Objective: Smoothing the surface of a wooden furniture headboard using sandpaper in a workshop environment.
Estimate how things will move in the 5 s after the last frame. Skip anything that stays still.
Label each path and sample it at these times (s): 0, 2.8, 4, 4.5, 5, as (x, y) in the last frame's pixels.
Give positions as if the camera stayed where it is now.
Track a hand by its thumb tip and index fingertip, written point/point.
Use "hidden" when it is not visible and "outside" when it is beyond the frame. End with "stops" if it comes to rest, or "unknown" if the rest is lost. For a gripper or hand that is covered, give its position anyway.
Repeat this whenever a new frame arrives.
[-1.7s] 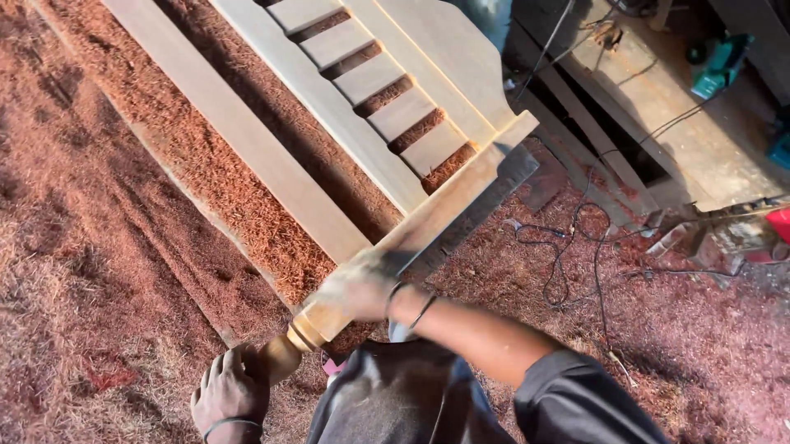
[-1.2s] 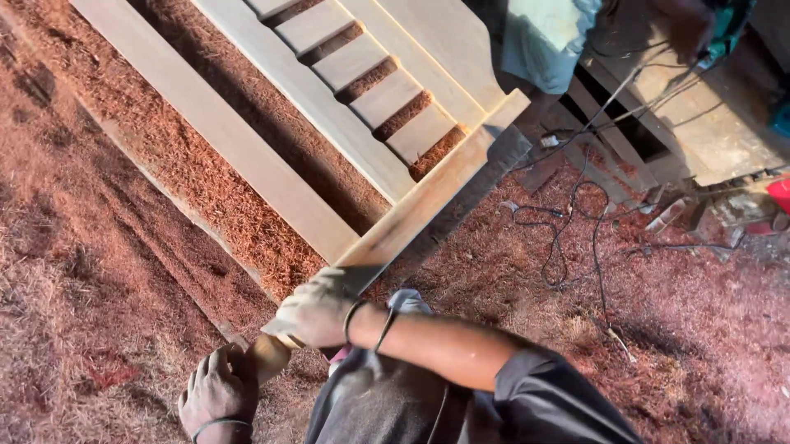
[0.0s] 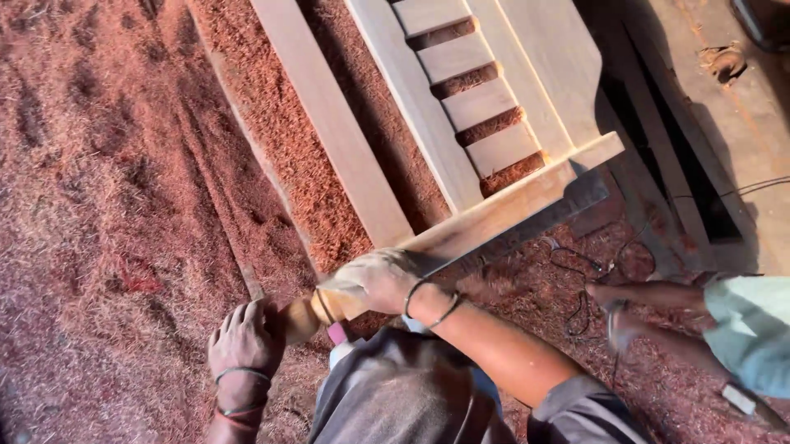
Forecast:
piece of sandpaper: (342, 286) (480, 204) (551, 165) (483, 201) (566, 159)
right hand: (341, 288)/(331, 281) (488, 197)/(485, 197) (540, 170)/(539, 177) (479, 209)/(480, 211) (569, 162)/(547, 153)

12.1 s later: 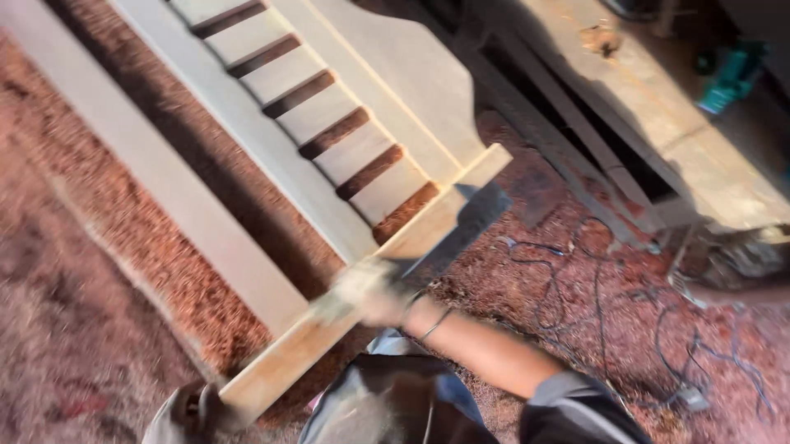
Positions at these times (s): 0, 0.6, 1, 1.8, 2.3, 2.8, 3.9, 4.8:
piece of sandpaper: (333, 305) (366, 257) (311, 317) (398, 210) (388, 232) (376, 243) (427, 198) (302, 322)
right hand: (354, 294)/(344, 289) (365, 265)/(363, 264) (322, 309)/(320, 307) (402, 225)/(374, 222) (382, 242)/(381, 238) (377, 245)/(367, 243) (416, 209)/(411, 205) (313, 313)/(307, 302)

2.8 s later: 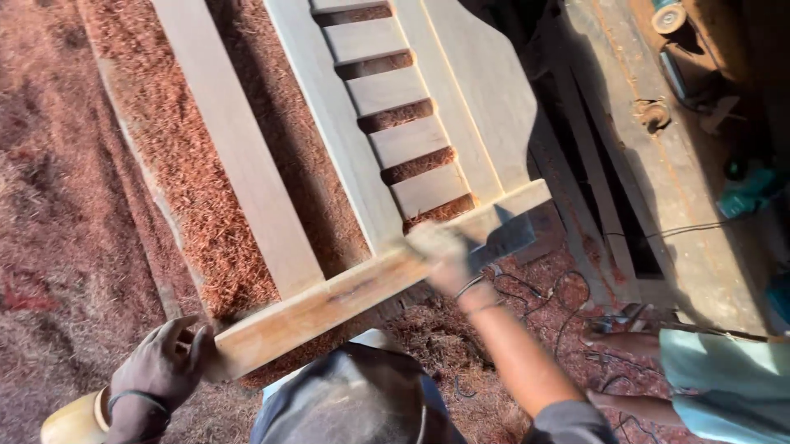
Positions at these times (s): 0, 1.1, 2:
piece of sandpaper: (417, 242) (472, 213) (325, 297)
right hand: (418, 245)/(408, 239) (458, 220)/(453, 215) (338, 292)/(335, 279)

